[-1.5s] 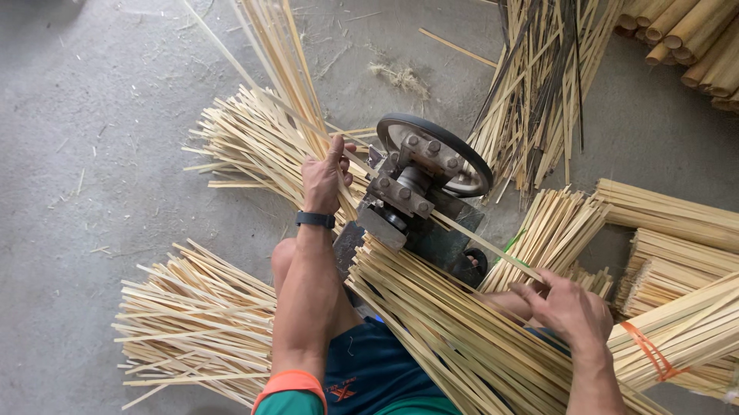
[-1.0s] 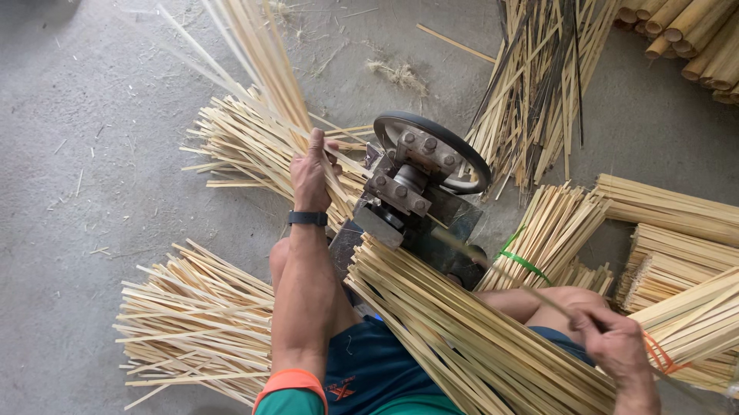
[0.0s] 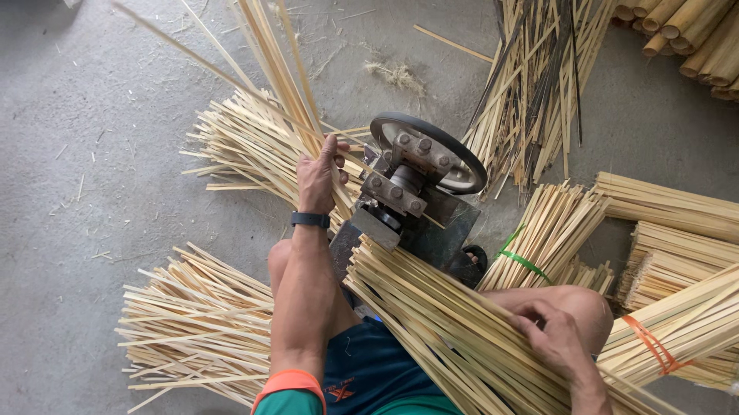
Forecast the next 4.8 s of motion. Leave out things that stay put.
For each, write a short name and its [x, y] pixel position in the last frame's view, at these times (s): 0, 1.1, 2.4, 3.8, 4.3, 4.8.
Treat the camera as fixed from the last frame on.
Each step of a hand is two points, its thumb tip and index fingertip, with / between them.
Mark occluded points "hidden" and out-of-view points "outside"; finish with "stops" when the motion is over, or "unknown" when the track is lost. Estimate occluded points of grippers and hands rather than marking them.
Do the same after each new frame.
bunch of thin split bamboo strips: [289, 95] [288, 93] [285, 92] [297, 95] [293, 97] [253, 104]
long bamboo strip: hidden hidden hidden [513, 258] [271, 106] hidden
left hand: [329, 138]/[333, 139] [332, 140]/[332, 138] [333, 140]/[333, 137] [345, 149]/[333, 137] [336, 140]/[334, 136] [308, 136]/[315, 146]
right hand: [516, 323]/[516, 318] [513, 309]/[510, 299] [531, 307]/[544, 289] [525, 278]/[528, 267] [496, 322]/[493, 315] [570, 305]/[569, 296]

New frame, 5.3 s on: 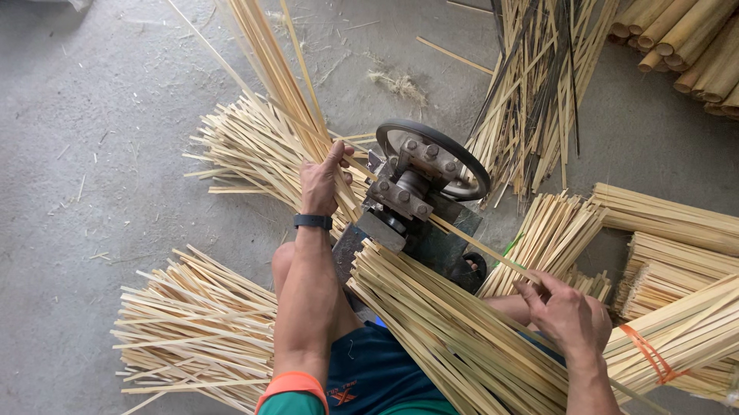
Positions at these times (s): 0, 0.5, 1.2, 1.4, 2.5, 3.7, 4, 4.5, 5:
bunch of thin split bamboo strips: [293, 101] [269, 99] [289, 98] [288, 100] [293, 101] [293, 101] [286, 99] [256, 110] [269, 111]
long bamboo strip: [491, 251] [260, 113] hidden hidden hidden hidden hidden hidden hidden
long bamboo strip: hidden [567, 301] [375, 176] [276, 108] hidden hidden hidden hidden hidden
left hand: [338, 144]/[339, 144] [316, 138]/[323, 145] [336, 143]/[338, 145] [333, 142]/[336, 144] [338, 143]/[338, 142] [341, 144]/[341, 145] [332, 141]/[332, 142] [308, 140]/[313, 144] [330, 150]/[320, 142]
right hand: [522, 288]/[527, 280] [563, 308]/[563, 300] [505, 313]/[509, 298] [507, 322]/[506, 318] [494, 323]/[492, 316] [503, 325]/[498, 308] [506, 327]/[506, 324] [507, 335]/[502, 326] [567, 320]/[564, 309]

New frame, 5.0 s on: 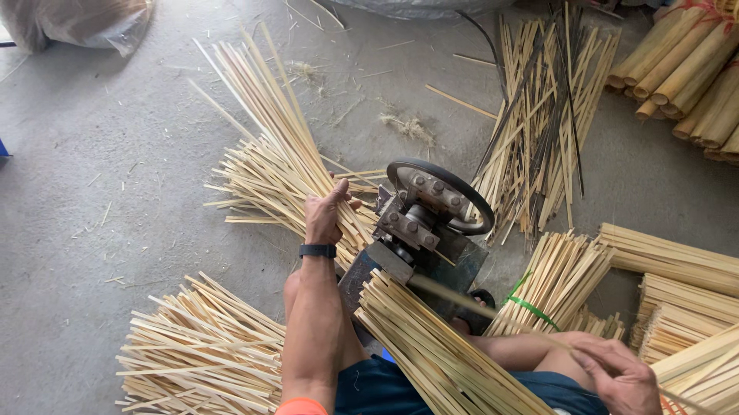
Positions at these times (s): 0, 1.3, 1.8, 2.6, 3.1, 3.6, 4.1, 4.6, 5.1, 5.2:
bunch of thin split bamboo strips: [289, 144] [299, 139] [294, 140] [300, 142] [302, 145] [285, 164] [291, 159] [294, 147] [300, 153] [299, 153]
long bamboo strip: hidden [527, 307] [293, 161] hidden hidden hidden hidden hidden hidden hidden
long bamboo strip: hidden hidden hidden [501, 295] [295, 164] hidden hidden hidden hidden hidden
long bamboo strip: hidden hidden hidden hidden hidden hidden hidden [534, 316] [482, 278] [363, 204]
left hand: [343, 181]/[334, 173] [355, 184]/[353, 181] [348, 182]/[353, 185] [354, 187]/[355, 188] [350, 184]/[355, 186] [332, 180]/[336, 186] [338, 183]/[341, 188] [351, 188]/[348, 190] [358, 187]/[359, 187] [357, 185]/[359, 186]
right hand: [578, 358]/[575, 346] [552, 329]/[555, 318] [509, 367]/[511, 363] [535, 331]/[541, 321] [511, 374]/[505, 361] [524, 366]/[527, 349] [518, 370]/[523, 365] [589, 347]/[589, 341] [540, 340]/[546, 338] [519, 362]/[514, 357]

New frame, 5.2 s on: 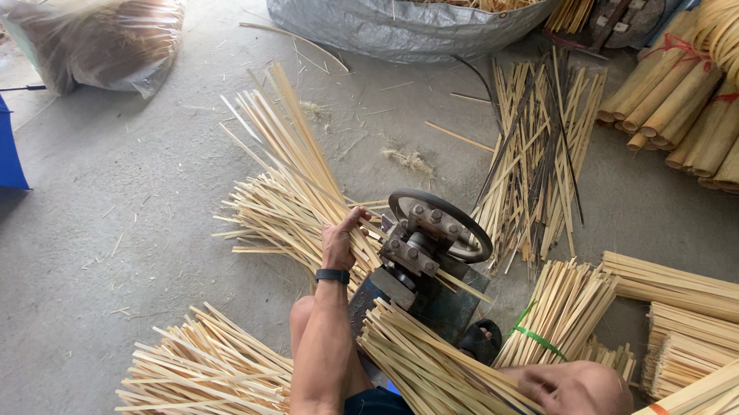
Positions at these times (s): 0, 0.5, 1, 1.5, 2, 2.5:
bunch of thin split bamboo strips: [304, 179] [289, 185] [307, 174] [296, 182] [283, 193] [303, 181]
long bamboo strip: hidden [542, 345] [494, 309] [304, 193] hidden hidden
long bamboo strip: hidden hidden hidden [525, 370] [537, 335] [312, 187]
left hand: [358, 209]/[360, 210] [333, 207]/[337, 210] [356, 211]/[358, 210] [339, 206]/[347, 210] [330, 206]/[334, 208] [355, 211]/[358, 209]
right hand: [524, 387]/[520, 382] [589, 372]/[591, 367] [545, 351]/[556, 345] [557, 385]/[558, 378] [522, 345]/[523, 328] [538, 384]/[540, 372]

